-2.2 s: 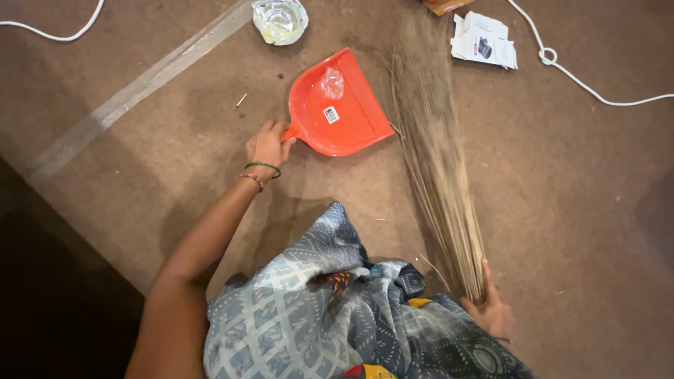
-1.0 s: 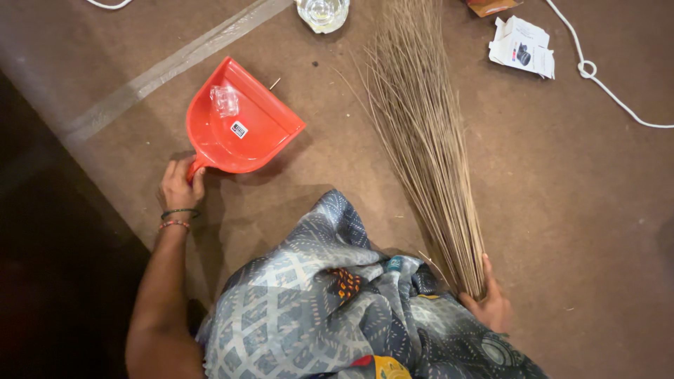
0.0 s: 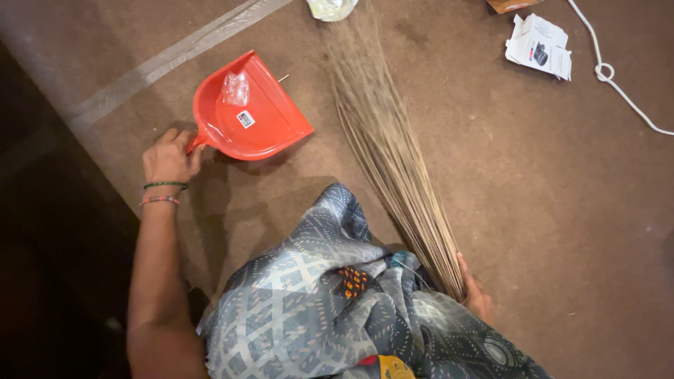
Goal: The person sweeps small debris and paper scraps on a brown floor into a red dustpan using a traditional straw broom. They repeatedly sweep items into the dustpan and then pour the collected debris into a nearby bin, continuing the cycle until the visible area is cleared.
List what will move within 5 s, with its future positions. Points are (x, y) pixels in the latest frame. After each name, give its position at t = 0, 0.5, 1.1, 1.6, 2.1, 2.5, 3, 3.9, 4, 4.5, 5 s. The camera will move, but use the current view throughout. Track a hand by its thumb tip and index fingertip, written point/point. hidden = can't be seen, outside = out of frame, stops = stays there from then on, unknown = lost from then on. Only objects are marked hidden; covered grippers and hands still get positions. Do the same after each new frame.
red dustpan: (247, 109) (247, 108) (238, 107) (241, 106) (241, 106) (243, 109) (245, 109) (250, 110) (252, 110) (270, 118) (277, 117)
straw broom: (390, 151) (420, 143) (406, 141) (376, 144) (350, 152) (381, 137) (375, 149) (433, 136) (424, 137) (411, 152) (369, 157)
crumpled foil bowl: (332, 7) outside outside outside (282, 2) (242, 17) stops
clear plastic scrap: (235, 88) (236, 88) (226, 86) (229, 85) (228, 85) (231, 88) (232, 89) (223, 116) (225, 116) (255, 135) (261, 133)
matchstick: (283, 78) (283, 78) (283, 78) (283, 78) (283, 78) (283, 78) (271, 88) (249, 106) (251, 105) (271, 114) (278, 111)
small dark debris bit: (326, 55) (326, 55) (326, 55) (326, 55) (326, 55) (326, 55) (298, 65) (249, 84) (252, 84) (274, 92) (281, 89)
left hand: (203, 147)/(194, 135) (202, 146)/(194, 135) (193, 147)/(187, 134) (195, 145)/(187, 133) (196, 146)/(188, 134) (198, 148)/(189, 136) (202, 146)/(192, 135) (206, 148)/(197, 137) (209, 149)/(200, 137) (224, 153)/(217, 140) (233, 150)/(225, 137)
right hand: (442, 295)/(465, 256) (457, 293)/(480, 250) (454, 292)/(478, 248) (444, 288)/(465, 249) (437, 284)/(449, 246) (455, 274)/(467, 230) (474, 275)/(482, 229) (477, 275)/(498, 233) (469, 278)/(488, 237) (460, 296)/(484, 254) (440, 300)/(458, 260)

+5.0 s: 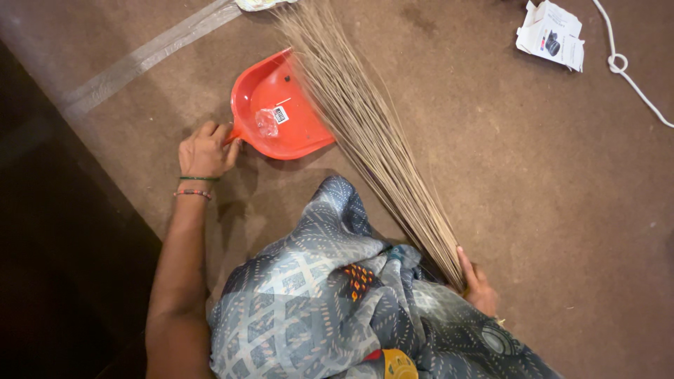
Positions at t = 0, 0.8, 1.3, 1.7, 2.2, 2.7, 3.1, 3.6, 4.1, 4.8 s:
red dustpan: (282, 106) (285, 104) (286, 100) (288, 100) (289, 98) (287, 89) (278, 74) (272, 60) (267, 57) (274, 53)
straw broom: (374, 147) (382, 147) (392, 146) (437, 139) (408, 141) (412, 132) (432, 119) (435, 106) (420, 103) (432, 89)
clear plastic scrap: (266, 123) (268, 122) (270, 117) (269, 116) (271, 114) (268, 106) (262, 95) (259, 84) (254, 82) (260, 76)
matchstick: (282, 101) (286, 100) (286, 95) (287, 95) (288, 94) (284, 86) (274, 72) (267, 58) (262, 56) (269, 50)
small dark debris bit: (286, 78) (289, 76) (289, 71) (290, 71) (291, 70) (285, 61) (271, 46) (262, 32) (256, 30) (264, 26)
left hand: (239, 141)/(230, 128) (240, 139)/(232, 126) (242, 135)/(234, 122) (243, 135)/(235, 122) (244, 133)/(236, 120) (244, 126)/(236, 115) (242, 119)/(233, 108) (246, 107)/(233, 101) (244, 104)/(231, 97) (244, 99)/(233, 89)
right hand: (446, 288)/(464, 249) (453, 291)/(475, 252) (443, 288)/(464, 250) (462, 285)/(490, 245) (458, 290)/(482, 252) (455, 275)/(476, 234) (463, 266)/(487, 224) (483, 255)/(506, 210) (502, 242)/(521, 191) (523, 196)/(529, 142)

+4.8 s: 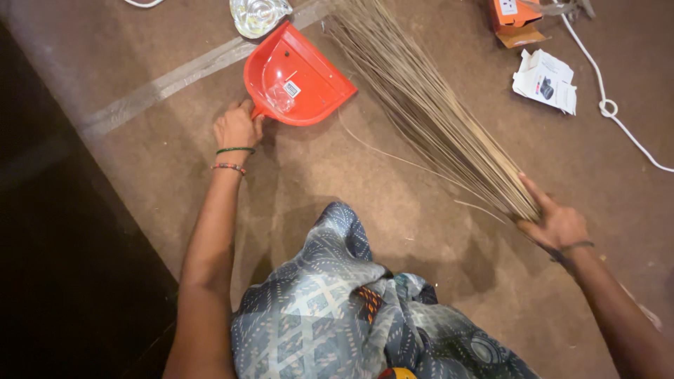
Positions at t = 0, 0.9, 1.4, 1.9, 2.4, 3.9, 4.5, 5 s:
red dustpan: (295, 78) (295, 79) (298, 78) (302, 85) (301, 89) (301, 105) (299, 104) (313, 110)
straw broom: (437, 121) (426, 126) (453, 135) (475, 153) (419, 153) (427, 166) (415, 169) (451, 173)
clear plastic scrap: (279, 97) (279, 97) (282, 97) (285, 104) (285, 107) (283, 118) (281, 119) (293, 123)
matchstick: (292, 75) (293, 76) (298, 75) (300, 82) (300, 87) (296, 102) (284, 107) (313, 106)
small dark debris bit: (288, 54) (291, 55) (293, 54) (298, 60) (298, 65) (303, 79) (301, 79) (316, 85)
left hand: (262, 117)/(253, 107) (259, 116)/(251, 104) (263, 117)/(254, 106) (264, 123)/(256, 111) (264, 126)/(255, 115) (258, 135)/(252, 124) (256, 136)/(250, 123) (267, 138)/(261, 124)
right hand: (521, 227)/(526, 175) (516, 226)/(516, 176) (526, 256)/(537, 209) (519, 278)/(541, 233) (490, 288)/(505, 245) (495, 298)/(512, 255) (480, 300)/(497, 260) (466, 304)/(491, 266)

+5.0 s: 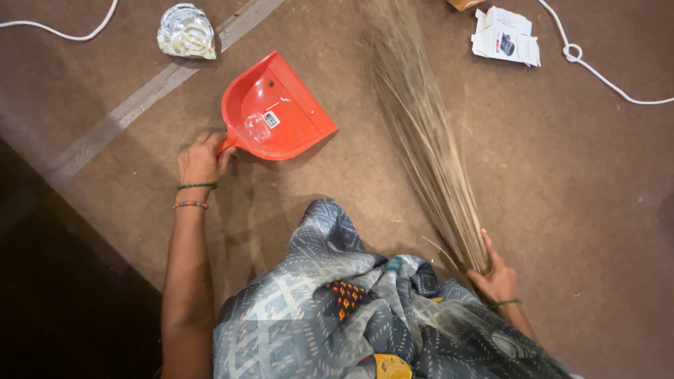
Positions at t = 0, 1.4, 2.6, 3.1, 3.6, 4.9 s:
red dustpan: (274, 109) (280, 111) (285, 114) (311, 118) (316, 112) (353, 98)
straw broom: (432, 142) (394, 148) (426, 149) (409, 159) (413, 159) (440, 162)
clear plastic scrap: (257, 127) (263, 128) (267, 130) (293, 132) (298, 128) (333, 112)
matchstick: (273, 105) (278, 107) (283, 110) (310, 114) (316, 108) (352, 95)
small dark debris bit: (271, 83) (277, 83) (283, 88) (314, 92) (319, 87) (358, 72)
left hand: (234, 148)/(225, 136) (239, 148)/(231, 136) (243, 151)/(234, 138) (267, 149)/(260, 135) (274, 146)/(267, 132) (309, 129)/(303, 116)
right hand: (470, 271)/(489, 229) (448, 282)/(463, 238) (458, 282)/(481, 241) (455, 297)/(476, 256) (455, 299)/(474, 260) (465, 311)/(493, 272)

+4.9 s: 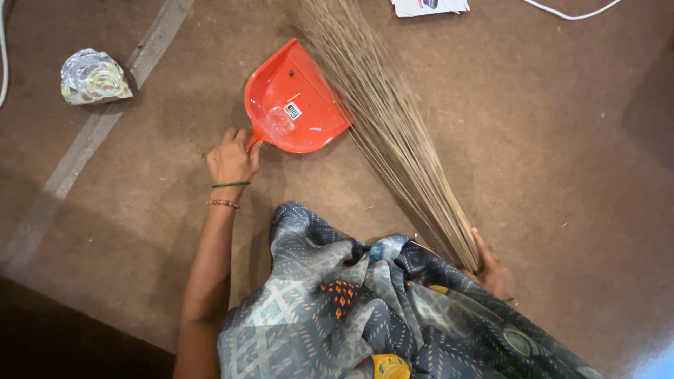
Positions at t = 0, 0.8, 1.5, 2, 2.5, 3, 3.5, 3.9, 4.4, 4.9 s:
red dustpan: (295, 100) (282, 105) (299, 96) (301, 93) (304, 85) (313, 66) (311, 40) (307, 31) stops
straw broom: (400, 137) (406, 140) (438, 132) (415, 135) (431, 138) (466, 137) (472, 132) (448, 130) (467, 127) (460, 137)
clear plastic scrap: (279, 120) (264, 124) (282, 114) (283, 111) (285, 103) (294, 82) (288, 53) (287, 45) (288, 49) (287, 52)
matchstick: (293, 97) (280, 102) (297, 93) (299, 90) (302, 82) (311, 63) (308, 36) (305, 26) (307, 30) (306, 32)
small dark debris bit: (291, 73) (279, 79) (296, 68) (299, 65) (302, 56) (314, 38) (308, 14) (305, 2) (308, 7) (308, 8)
left hand: (260, 144)/(251, 132) (242, 144)/(231, 132) (259, 136)/(249, 124) (261, 132)/(252, 119) (263, 124)/(254, 111) (270, 99)/(261, 83) (267, 68)/(256, 55) (265, 59)/(255, 44) stops
right hand: (462, 272)/(477, 229) (481, 266)/(495, 221) (484, 262)/(505, 220) (480, 266)/(498, 226) (482, 273)/(503, 235) (476, 269)/(500, 235) (467, 262)/(498, 228) (458, 267)/(487, 233) (464, 244)/(495, 210) (454, 273)/(482, 241)

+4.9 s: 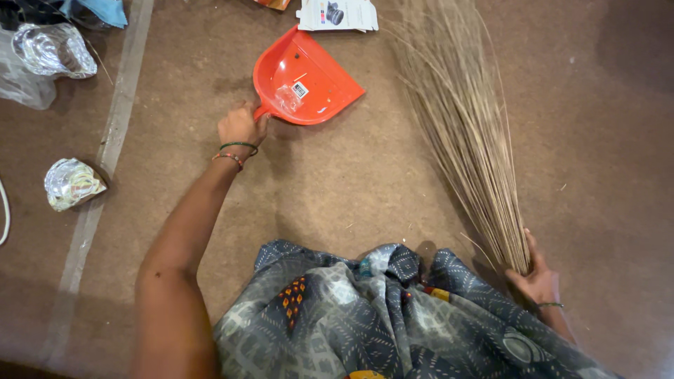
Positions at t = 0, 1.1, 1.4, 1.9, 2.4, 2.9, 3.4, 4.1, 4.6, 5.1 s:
red dustpan: (303, 79) (304, 84) (304, 88) (317, 88) (342, 76) (388, 60) (422, 52) (457, 89) (468, 143) (559, 306)
straw broom: (474, 132) (448, 138) (433, 146) (473, 128) (502, 134) (511, 134) (512, 158) (530, 213) (488, 264) (476, 375)
clear plastic scrap: (288, 99) (289, 103) (288, 107) (300, 107) (319, 94) (361, 74) (392, 59) (427, 83) (441, 128) (536, 281)
matchstick: (300, 77) (302, 82) (302, 86) (314, 86) (339, 73) (385, 56) (421, 46) (461, 85) (474, 137) (567, 303)
small dark debris bit: (297, 56) (298, 60) (298, 65) (312, 62) (341, 46) (395, 28) (435, 19) (484, 67) (502, 126) (601, 304)
left hand: (269, 116)/(259, 104) (270, 122)/(260, 111) (271, 125)/(261, 113) (278, 127)/(269, 114) (291, 118)/(284, 102) (328, 93)/(325, 75) (354, 73)/(357, 57) (395, 72)/(404, 58) (407, 107)/(418, 96) (506, 249)/(520, 241)
right hand: (506, 272)/(527, 231) (485, 272)/(507, 233) (479, 272)/(499, 235) (492, 269)/(518, 236) (500, 264)/(535, 230) (474, 271)/(519, 245) (462, 285)/(510, 265) (434, 317)/(489, 317) (391, 356)/(437, 364) outside

